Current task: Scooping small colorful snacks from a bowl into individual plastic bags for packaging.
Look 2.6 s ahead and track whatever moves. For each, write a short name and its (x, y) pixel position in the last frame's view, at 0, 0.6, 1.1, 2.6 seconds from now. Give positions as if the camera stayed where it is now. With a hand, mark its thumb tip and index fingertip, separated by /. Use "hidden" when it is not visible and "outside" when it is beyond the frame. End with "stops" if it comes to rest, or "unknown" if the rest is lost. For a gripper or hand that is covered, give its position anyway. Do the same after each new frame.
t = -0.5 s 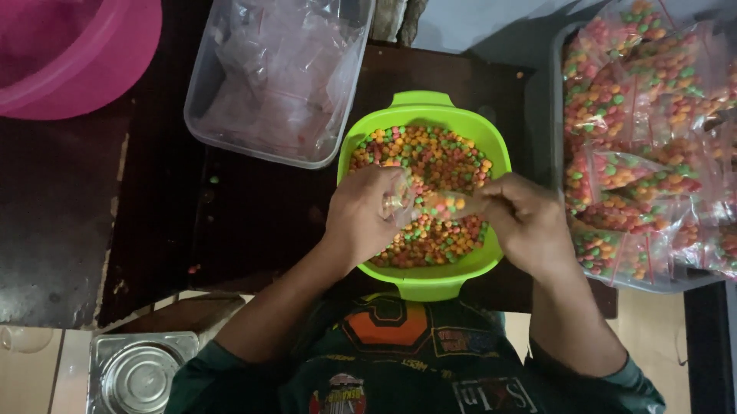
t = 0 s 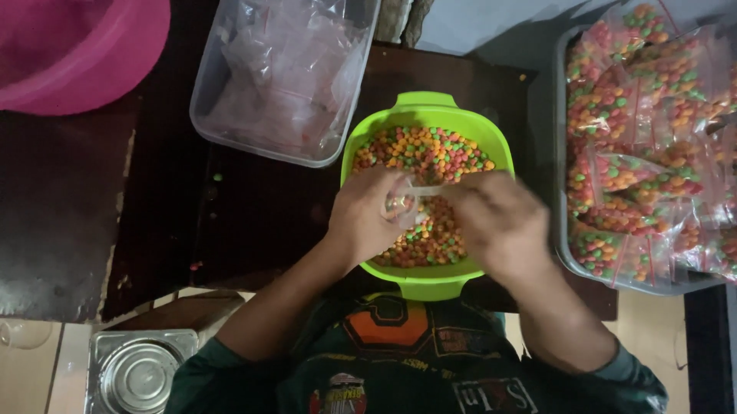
clear plastic spoon: (424, 191) (431, 201) (418, 233) hidden
left hand: (418, 205)/(408, 179) (419, 202)/(398, 163) (421, 203)/(401, 164) (419, 204)/(401, 169)
right hand: (467, 199)/(451, 198) (454, 208)/(450, 201) (437, 222)/(428, 220) (427, 226)/(419, 219)

